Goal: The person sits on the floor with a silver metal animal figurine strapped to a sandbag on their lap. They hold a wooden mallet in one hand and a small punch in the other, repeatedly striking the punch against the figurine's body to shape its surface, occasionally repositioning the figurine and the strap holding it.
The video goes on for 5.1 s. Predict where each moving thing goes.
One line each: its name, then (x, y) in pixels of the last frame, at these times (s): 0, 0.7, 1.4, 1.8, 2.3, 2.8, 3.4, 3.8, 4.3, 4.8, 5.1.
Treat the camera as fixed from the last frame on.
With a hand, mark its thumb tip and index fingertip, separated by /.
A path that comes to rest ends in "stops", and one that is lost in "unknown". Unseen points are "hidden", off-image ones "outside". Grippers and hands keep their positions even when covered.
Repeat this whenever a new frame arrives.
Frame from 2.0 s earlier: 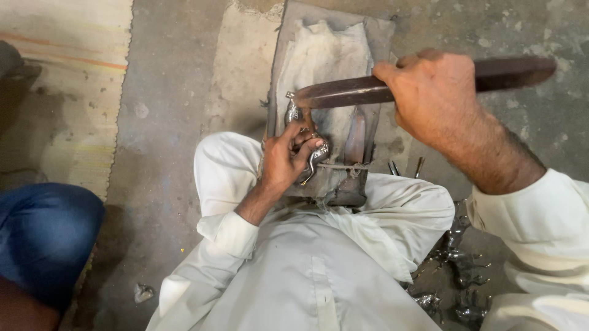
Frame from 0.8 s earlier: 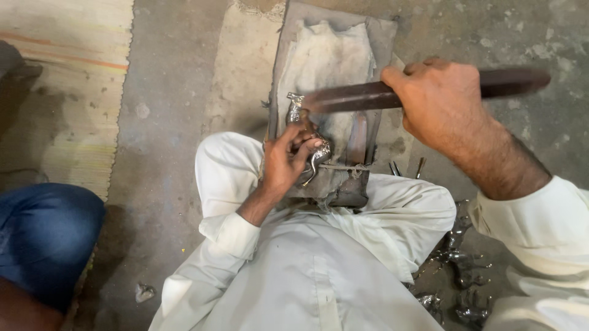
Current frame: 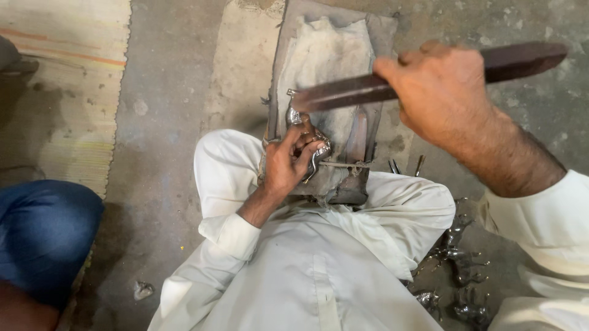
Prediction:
dark wooden mallet stick: (430, 76) (424, 81) (418, 112) (426, 106) (427, 125) (420, 118) (434, 127) (425, 135) (431, 124) (427, 118) (432, 131)
small brown-handled punch: (308, 126) (309, 127) (332, 111) (338, 121) (338, 124) (340, 124) (339, 124) (330, 116) (335, 129) stops
left hand: (320, 143)/(309, 130) (320, 144)/(310, 130) (330, 136)/(332, 117) (331, 139)/(334, 121) (332, 141)/(334, 123) (332, 142)/(336, 124) (330, 141)/(335, 124) (326, 139)/(329, 118) (326, 144)/(330, 127) stops
right hand: (404, 91)/(390, 70) (410, 95)/(400, 74) (410, 125)/(417, 113) (417, 128)/(427, 112) (424, 132)/(427, 114) (421, 128)/(430, 116) (428, 131)/(431, 115) (414, 144)/(418, 128) (418, 128)/(434, 121) (423, 134)/(426, 117) (421, 133)/(432, 119)

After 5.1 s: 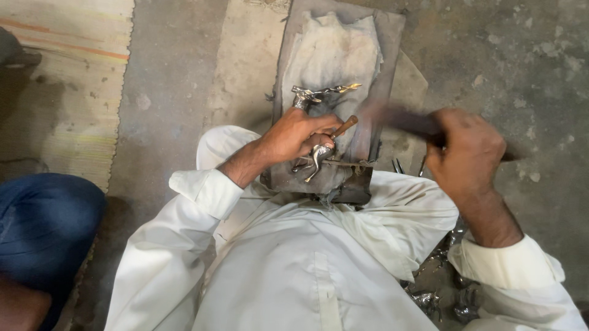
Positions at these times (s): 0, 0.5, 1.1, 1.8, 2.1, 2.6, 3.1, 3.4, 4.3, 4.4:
dark wooden mallet stick: (437, 131) (442, 133) (430, 130) (431, 116) (437, 132) (442, 127) (426, 128) (431, 120) (438, 125) (430, 129)
small brown-handled punch: (342, 129) (340, 128) (337, 129) (340, 130) (338, 132) (336, 126) (334, 129) (331, 128) (326, 124) (306, 106)
left hand: (328, 141)/(335, 127) (328, 140)/(334, 127) (330, 146)/(333, 129) (330, 145)/(336, 128) (333, 145)/(337, 130) (329, 144)/(334, 126) (328, 147)/(328, 129) (329, 146)/(327, 130) (326, 142)/(325, 124) (317, 126)/(315, 108)
right hand: (426, 132)/(437, 119) (436, 138)/(439, 122) (422, 136)/(426, 119) (422, 132)/(429, 116) (429, 136)/(428, 120) (436, 133)/(442, 118) (422, 138)/(426, 121) (422, 123)/(432, 107) (426, 132)/(426, 112) (422, 141)/(422, 122)

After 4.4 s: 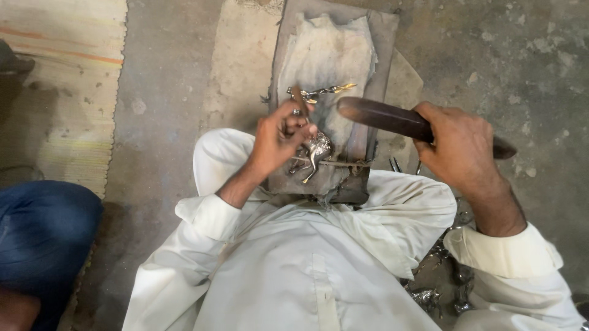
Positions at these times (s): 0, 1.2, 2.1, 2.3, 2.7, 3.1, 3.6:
dark wooden mallet stick: (426, 127) (430, 142) (437, 147) (436, 150) (436, 152) (395, 165) (420, 165)
small brown-handled punch: (302, 107) (350, 130) (350, 132) (351, 131) (347, 123) (358, 131) (360, 140)
left hand: (313, 127)/(311, 108) (337, 146)/(344, 129) (338, 147)/(343, 133) (339, 147)/(345, 132) (338, 140)/(341, 121) (340, 152)/(352, 133) (340, 157)/(355, 138)
right hand: (418, 139)/(418, 120) (424, 146)/(429, 128) (428, 152)/(436, 134) (431, 155)/(437, 139) (424, 158)/(429, 142) (380, 179)/(388, 171) (406, 169)/(422, 162)

